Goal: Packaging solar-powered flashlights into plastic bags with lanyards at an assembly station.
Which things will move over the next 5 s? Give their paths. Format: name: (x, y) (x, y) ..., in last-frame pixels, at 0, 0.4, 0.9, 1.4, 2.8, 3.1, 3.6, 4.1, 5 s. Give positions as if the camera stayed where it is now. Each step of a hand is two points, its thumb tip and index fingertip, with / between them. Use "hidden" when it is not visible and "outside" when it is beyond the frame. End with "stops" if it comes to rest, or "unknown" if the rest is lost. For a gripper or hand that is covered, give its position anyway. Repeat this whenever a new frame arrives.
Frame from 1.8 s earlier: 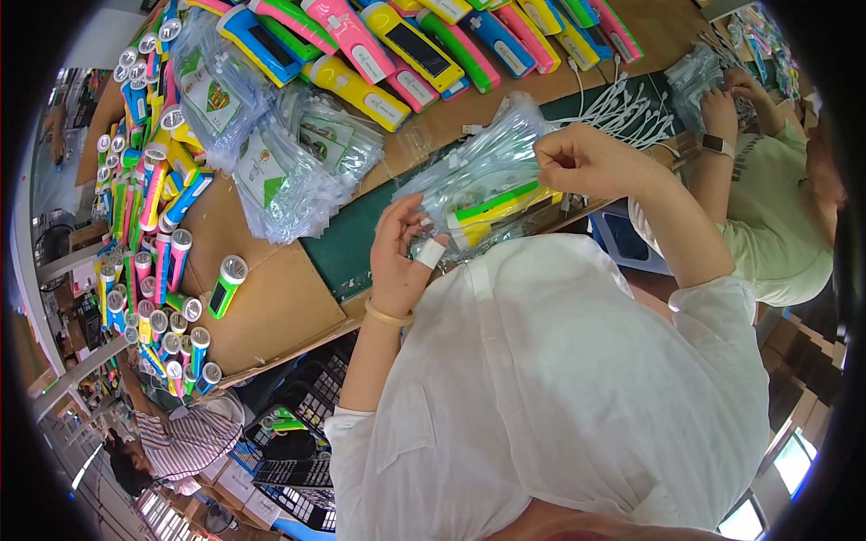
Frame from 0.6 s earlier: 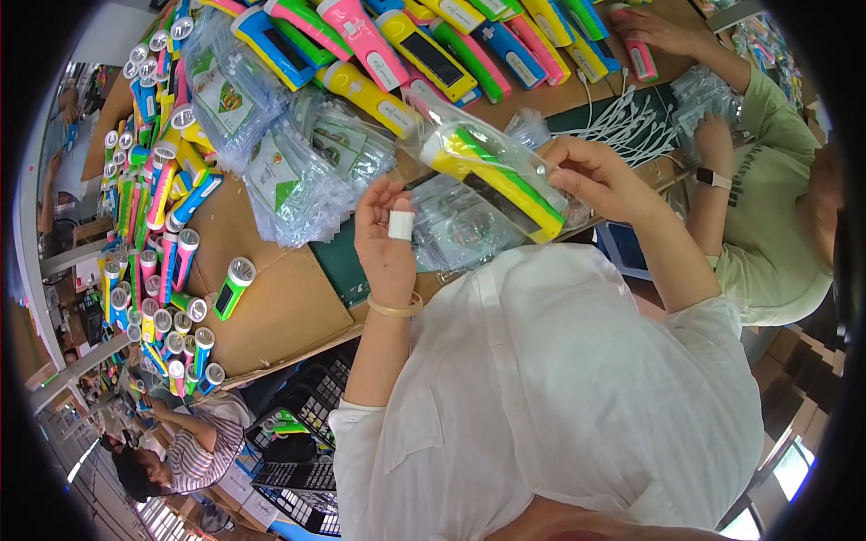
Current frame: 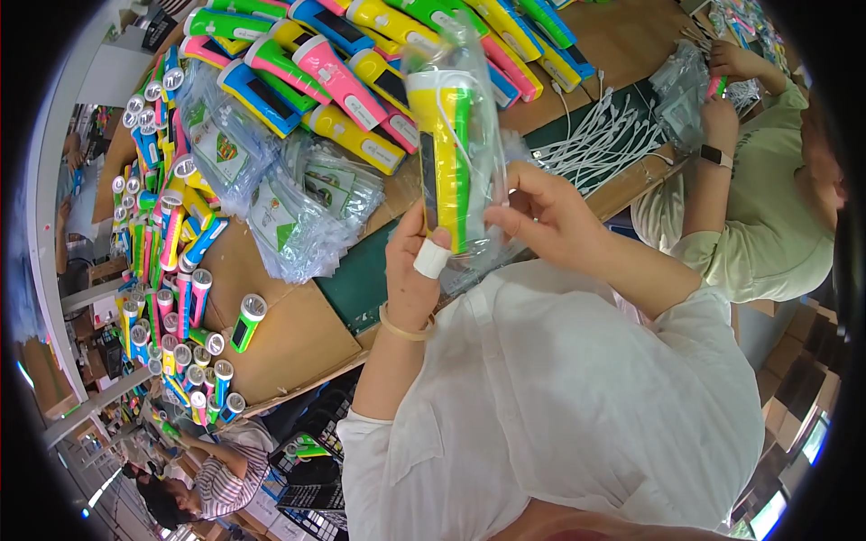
yellow and green flashlight: (444, 160) outside hidden hidden hidden hidden hidden hidden hidden
yellow and blue flashlight: (383, 78) (383, 78) (383, 78) (383, 78) (383, 78) (383, 78) (383, 78) (407, 86) (475, 262)
clear plastic bag: (457, 146) outside hidden hidden hidden hidden hidden hidden hidden
clear plastic bag: hidden hidden hidden (476, 232) (469, 241) (466, 263) (464, 248) (480, 253) (484, 260)
left hand: (442, 229)/(444, 198) (445, 240)/(441, 210) (432, 242)/(437, 221) (437, 234)/(443, 218) (427, 258)/(429, 246) (425, 262)/(421, 251) (427, 272)/(428, 262) (468, 281)/(474, 273) (463, 265)/(462, 258)
right hand: (492, 209)/(493, 200) outside (497, 95)/(484, 75) (473, 207)/(465, 198) (475, 218)/(472, 212) (457, 248)/(436, 250) (488, 227)/(482, 217) (401, 122)/(408, 75) (503, 249)/(481, 234)

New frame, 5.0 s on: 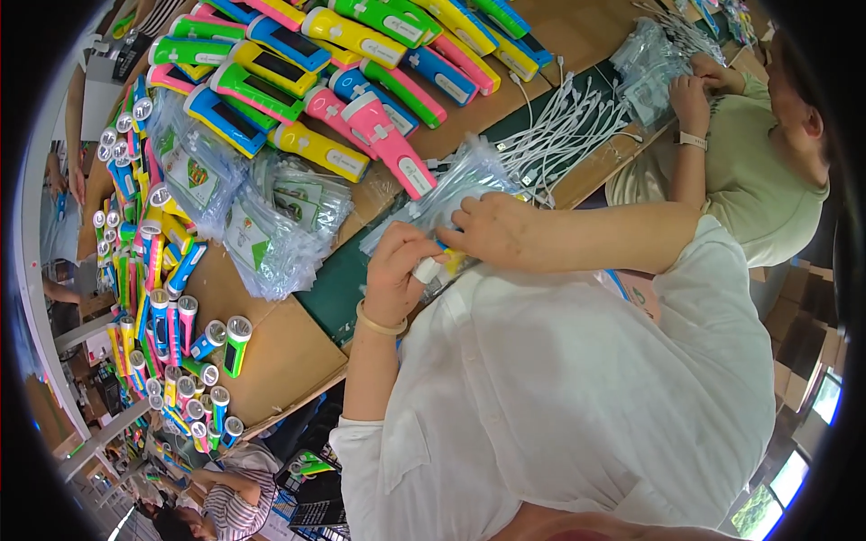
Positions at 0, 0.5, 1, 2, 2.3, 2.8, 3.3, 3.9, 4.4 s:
yellow and blue flashlight: (451, 257) (464, 229) (465, 228) (465, 230) (461, 228) (438, 245) (430, 257) (526, 28) hidden
clear plastic bag: (460, 254) (464, 236) (463, 235) (462, 235) (456, 233) (435, 251) (431, 262) (532, 26) hidden
white cord: hidden hidden hidden (582, 112) (502, 192) (429, 230) hidden hidden hidden
left hand: (439, 261)/(437, 254) (421, 254)/(413, 245) (423, 256)/(416, 248) (425, 263)/(415, 257) (423, 262)/(416, 255) (402, 262)/(395, 252) (403, 258)/(402, 247) (407, 238)/(407, 221) (407, 235)/(410, 219)
right hand: (480, 242)/(456, 229) (538, 132)/(537, 128) (543, 132)/(540, 123) (612, 95)/(619, 106) (538, 156)/(549, 166) (448, 229)/(453, 219) (425, 252)/(421, 239) (570, 12)/(560, 9) outside

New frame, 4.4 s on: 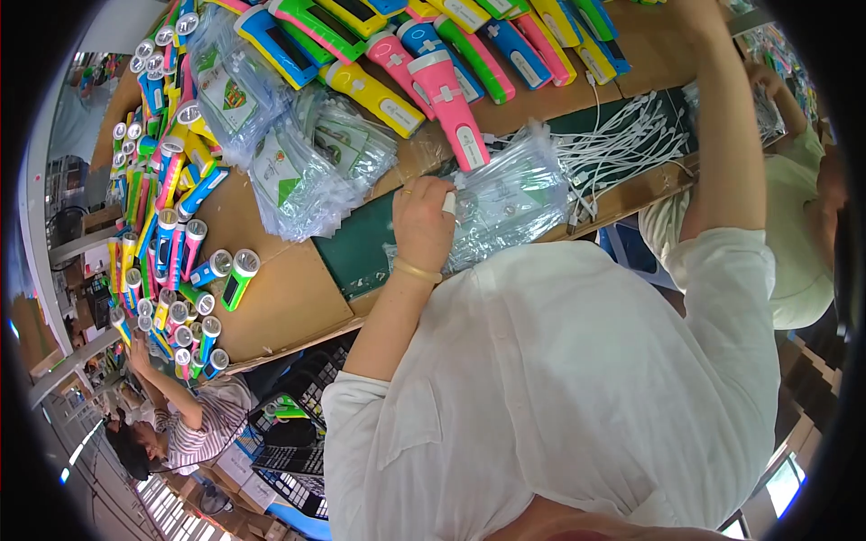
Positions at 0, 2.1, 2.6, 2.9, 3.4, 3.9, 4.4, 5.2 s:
pink and blue flashlight: (449, 108) (445, 101) (517, 129) (510, 174) (501, 203) (501, 220) stops
clear plastic bag: (505, 203) (502, 227) (509, 233) (510, 240) (493, 242) (498, 229) (491, 228) (491, 225)
white cord: hidden hidden hidden hidden hidden hidden (562, 128) (519, 198)
left hand: (444, 204)/(452, 189) (475, 271)/(486, 265) (478, 289)/(473, 286) (470, 268)/(471, 260) (459, 256)/(454, 247) (456, 232)/(450, 223) (445, 229)/(437, 220) (442, 235)/(439, 226)
right hand: outside (442, 145)/(466, 64) (512, 140)/(508, 100) (516, 201)/(506, 140) (533, 221)/(506, 186) (526, 185)/(518, 168) (584, 124)/(589, 124) (563, 179)/(586, 190)

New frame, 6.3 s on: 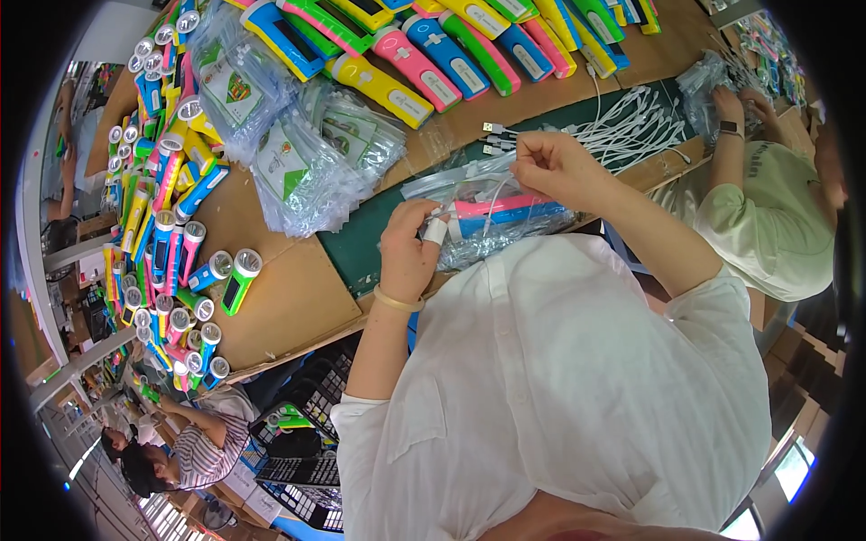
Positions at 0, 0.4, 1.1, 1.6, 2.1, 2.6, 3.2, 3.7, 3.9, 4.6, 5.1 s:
pink and blue flashlight: (503, 215) (508, 214) (491, 224) (498, 220) (531, 134) hidden hidden hidden hidden hidden hidden
clear plastic bag: (498, 219) (501, 218) (488, 232) (488, 218) (518, 123) hidden hidden hidden hidden hidden hidden
clear plastic bag: hidden hidden hidden hidden (505, 207) (505, 207) (505, 207) (483, 213) (483, 224) (500, 215) (507, 213)
white cord: (495, 200) (502, 179) (469, 209) hidden hidden hidden hidden hidden hidden hidden hidden
left hand: (441, 222)/(436, 207) (434, 227)/(439, 212) (453, 220)/(457, 207) (431, 227)/(431, 218) (425, 200)/(421, 184) (458, 200)/(462, 183) (460, 204)/(466, 187) (442, 220)/(442, 209) (438, 222)/(435, 212) (442, 234)/(445, 226) (482, 250)/(495, 244)
right hand: (510, 169)/(534, 175) (517, 144)/(535, 155) (491, 220)/(485, 208) (523, 208)/(523, 199) (587, 112)/(584, 106) unknown

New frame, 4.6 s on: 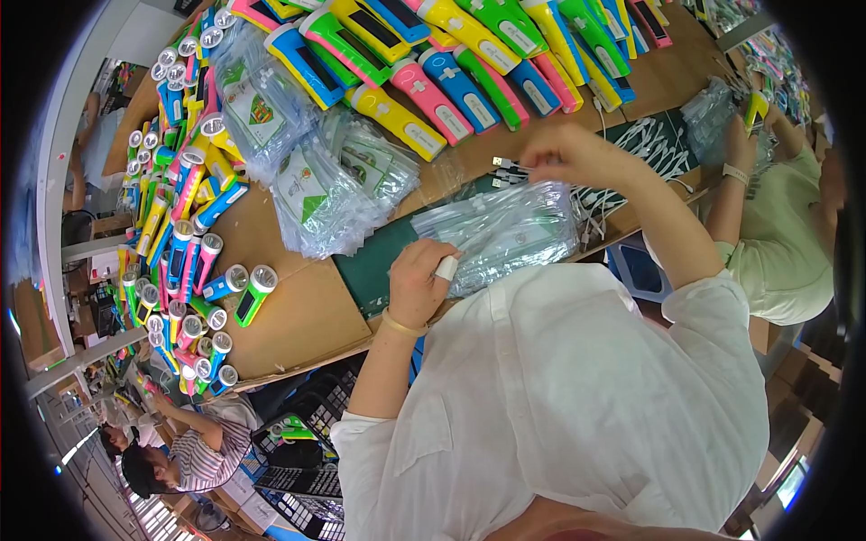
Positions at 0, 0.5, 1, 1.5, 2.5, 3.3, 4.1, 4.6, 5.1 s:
yellow and green flashlight: (506, 24) (500, 20) (498, 197) (501, 264) (515, 238) (517, 242) (480, 269) (511, 244) (638, 19)
clear plastic bag: (507, 243) (514, 241) (524, 249) (491, 264) (503, 248) (509, 248) (492, 265) (502, 246) (631, 18)
white cord: hidden hidden hidden hidden (634, 123) (550, 205) (463, 243) hidden hidden
left hand: (451, 262)/(454, 255) (488, 279)/(500, 274) (487, 274)/(492, 266) (481, 268)/(482, 261) (467, 259)/(460, 253) (473, 264)/(466, 258) (453, 262)/(450, 252) (430, 251)/(430, 246) (474, 229)/(478, 211)
right hand: (536, 178)/(521, 161) (523, 66)/(522, 20) (505, 230)/(485, 171) (530, 254)/(504, 235) (673, 122)/(672, 128) (576, 198)/(589, 200) (470, 259)/(468, 244) (556, 212)/(559, 204) (676, 37)/(674, 33)

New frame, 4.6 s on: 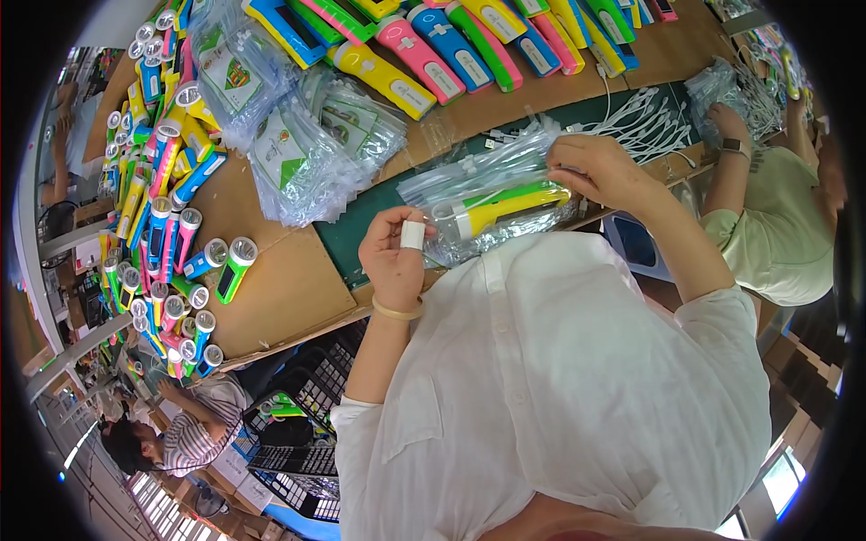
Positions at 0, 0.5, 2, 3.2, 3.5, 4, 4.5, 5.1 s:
yellow and green flashlight: (507, 208) outside hidden hidden hidden hidden hidden hidden
yellow and pink flashlight: (494, 16) (494, 16) (494, 16) outside (506, 117) (501, 183) (515, 205) (519, 204)
clear plastic bag: (494, 212) outside hidden hidden hidden hidden hidden hidden
clear plastic bag: hidden (523, 194) (486, 214) (514, 204) (523, 211) (496, 226) (498, 221) (500, 219)
left hand: (419, 217)/(418, 211) (466, 194)/(471, 174) (439, 212)/(436, 201) (492, 243)/(501, 234) (485, 230)/(487, 220) (464, 229)/(461, 220) (457, 221)/(455, 212) (451, 224)/(443, 216)
right hand: (555, 177)/(559, 168) (686, 10)/(683, 6) (485, 197)/(460, 193) (470, 24)/outside (492, 149)/(477, 107) (529, 210)/(498, 174) (540, 187)/(523, 175) (618, 134)/(617, 129)

